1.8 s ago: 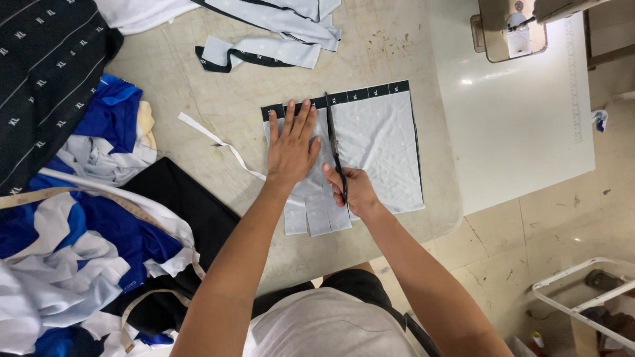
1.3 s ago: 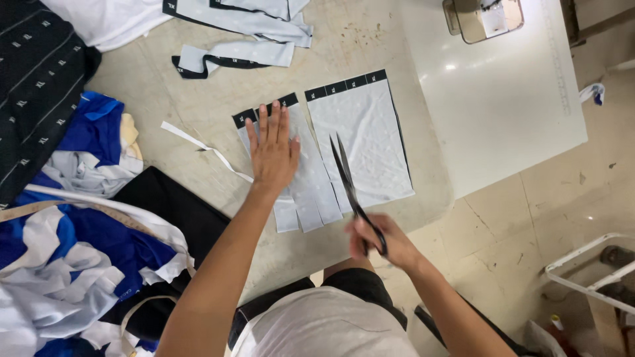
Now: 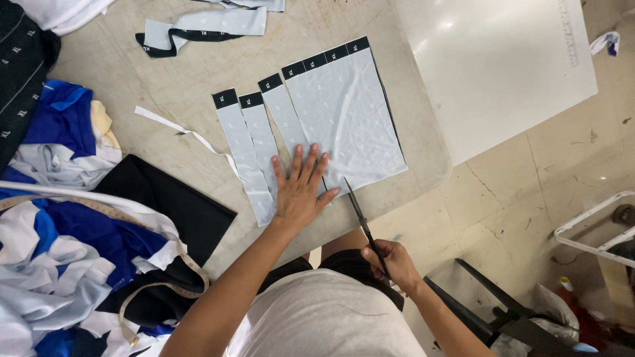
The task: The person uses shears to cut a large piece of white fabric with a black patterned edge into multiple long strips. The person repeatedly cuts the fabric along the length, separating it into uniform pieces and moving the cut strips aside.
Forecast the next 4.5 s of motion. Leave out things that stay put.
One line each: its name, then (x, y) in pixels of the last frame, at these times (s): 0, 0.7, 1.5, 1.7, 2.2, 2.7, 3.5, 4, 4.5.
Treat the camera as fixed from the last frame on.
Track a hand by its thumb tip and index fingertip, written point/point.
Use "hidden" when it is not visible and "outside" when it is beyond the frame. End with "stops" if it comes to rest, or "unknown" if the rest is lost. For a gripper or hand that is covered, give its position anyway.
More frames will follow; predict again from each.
black tailor's shears: (365, 227) (366, 229) (395, 266) (433, 200) (401, 120) stops
white fabric panel with black edge: (345, 117) (346, 120) (335, 124) (335, 125) (349, 137) (251, 183) (296, 127) (270, 8) (329, 66)
white strip with black tip: (244, 157) (244, 157) (244, 157) (244, 157) (244, 157) (164, 199) hidden hidden hidden
white strip with black tip: (265, 147) (265, 147) (257, 153) (257, 156) (258, 150) (208, 216) hidden hidden hidden
white strip with black tip: (292, 131) (292, 131) (283, 139) (281, 136) (279, 130) (218, 212) (170, 210) stops
thin white fabric offcut: (189, 132) (189, 132) (189, 132) (189, 132) (189, 132) (164, 115) hidden hidden (160, 131)
left hand: (340, 190)/(326, 153) (341, 197)/(327, 154) (333, 205)/(322, 164) (328, 184)/(322, 156) (364, 80)/(349, 43) (197, 135)/(190, 137) (281, 43)/(269, 0) unknown
right hand: (361, 249)/(372, 262) (362, 254)/(379, 266) (400, 291)/(407, 298) (407, 235)/(426, 230) (372, 154)/(391, 135) (335, 164)/(341, 155) (325, 133)/(343, 111) outside outside/(598, 17)

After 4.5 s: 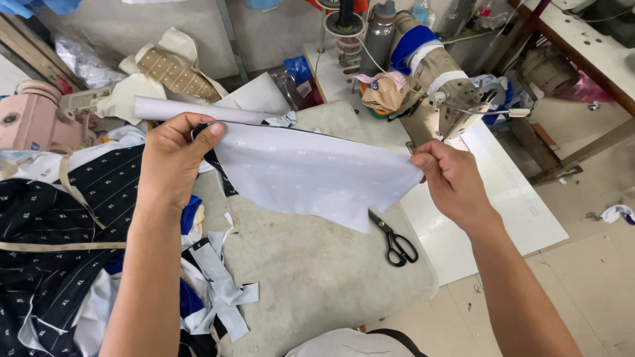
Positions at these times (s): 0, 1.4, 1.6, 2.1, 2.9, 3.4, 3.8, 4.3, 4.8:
black tailor's shears: (390, 235) (390, 235) (390, 235) (388, 233) (370, 331) (352, 347) (347, 344) (342, 343) (338, 335)
white fabric panel with black edge: (310, 174) (313, 268) (331, 272) (333, 259) stops
left hand: (223, 124)/(217, 122) (312, 218)/(311, 213) (336, 220)/(334, 216) (283, 234)/(280, 225) (317, 303)/(302, 274) (320, 311)/(310, 280) stops
right hand: (415, 151)/(413, 165) (360, 303)/(363, 303) (377, 307)/(384, 304) (401, 269)/(407, 253) outside outside outside outside outside

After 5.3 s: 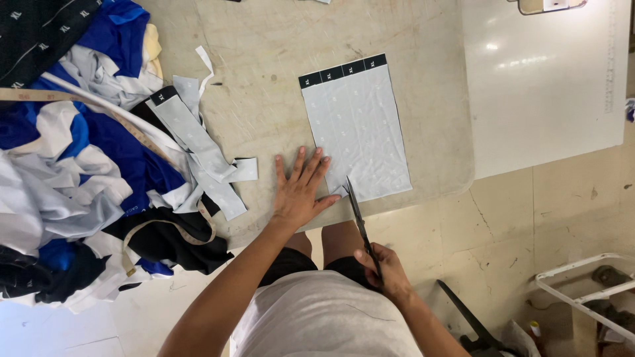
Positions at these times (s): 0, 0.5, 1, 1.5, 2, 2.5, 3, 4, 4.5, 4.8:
black tailor's shears: (362, 228) (356, 213) (351, 195) (346, 175) (342, 162) (342, 156) (335, 134) (331, 127) (396, 260) (387, 245)
white strip with black tip: hidden hidden hidden hidden hidden hidden (324, 139) (314, 140) (285, 122) (285, 122)
left hand: (339, 199)/(327, 157) (340, 198)/(328, 157) (340, 199)/(328, 158) (337, 198)/(326, 158) (338, 199)/(326, 158) (319, 167)/(318, 139) (321, 118)/(309, 85) (306, 123)/(291, 89) (353, 189)/(343, 151) (356, 195)/(346, 153)
right hand: (355, 251)/(367, 262) (348, 236)/(361, 250) (340, 218)/(354, 230) (337, 197)/(351, 210) (334, 182)/(346, 198) (334, 178)/(347, 191) (330, 156)/(337, 171) (324, 149)/(331, 166) (390, 283)/(392, 295) (381, 267)/(382, 275)

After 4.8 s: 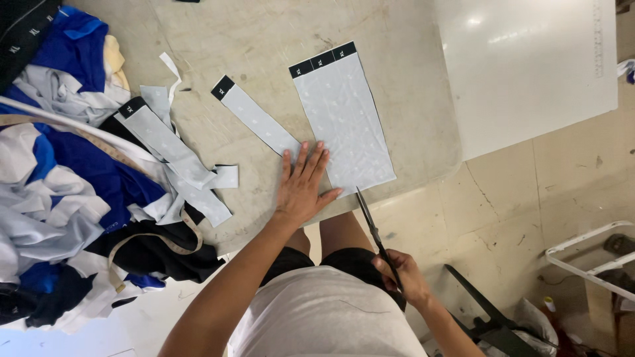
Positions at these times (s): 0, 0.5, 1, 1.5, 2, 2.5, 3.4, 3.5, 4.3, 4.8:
black tailor's shears: (377, 238) (371, 225) (367, 216) (362, 205) (357, 191) (350, 173) (346, 156) (344, 151) (338, 129) (334, 119)
right hand: (374, 260)/(376, 269) (367, 248)/(371, 257) (360, 243)/(367, 250) (354, 232)/(365, 242) (349, 214)/(361, 224) (341, 196)/(354, 208) (337, 179)/(353, 190) (335, 172)/(351, 186) (329, 150)/(343, 164) (326, 139)/(338, 154)

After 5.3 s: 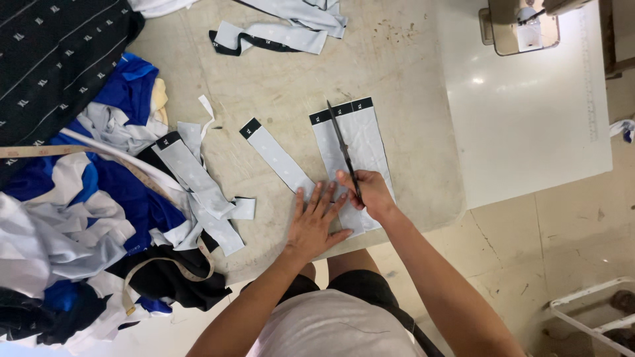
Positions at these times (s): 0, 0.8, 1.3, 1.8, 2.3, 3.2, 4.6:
black tailor's shears: (346, 155) (396, 279) (388, 260) (388, 259) (384, 243) (381, 216) (373, 181)
left hand: (353, 234)/(345, 194) (368, 225)/(359, 186) stops
right hand: (335, 170)/(345, 186) (392, 303)/(394, 316) (380, 284)/(386, 293) (378, 285)/(387, 295) (377, 269)/(386, 281) (372, 238)/(383, 253) (363, 199)/(371, 215)

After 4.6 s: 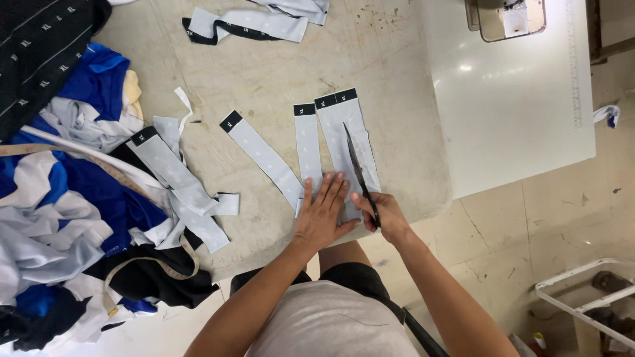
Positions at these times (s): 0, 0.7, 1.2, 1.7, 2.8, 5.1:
black tailor's shears: (360, 176) (355, 155) (352, 148) (349, 141) (379, 208) hidden
white strip with black tip: (178, 186) (178, 186) (178, 186) (178, 186) (255, 180) (281, 177)
white strip with black tip: (267, 161) (267, 161) (267, 161) (267, 161) (295, 168) (298, 176)
left hand: (359, 221)/(348, 181) (360, 221)/(347, 181) (360, 221)/(347, 180) (359, 223)/(347, 182) (336, 218)/(315, 184) (279, 72)/(297, 48)
right hand: (351, 195)/(359, 210) (347, 174)/(355, 189) (345, 163)/(352, 180) (343, 158)/(350, 175) (378, 223)/(370, 239) unknown

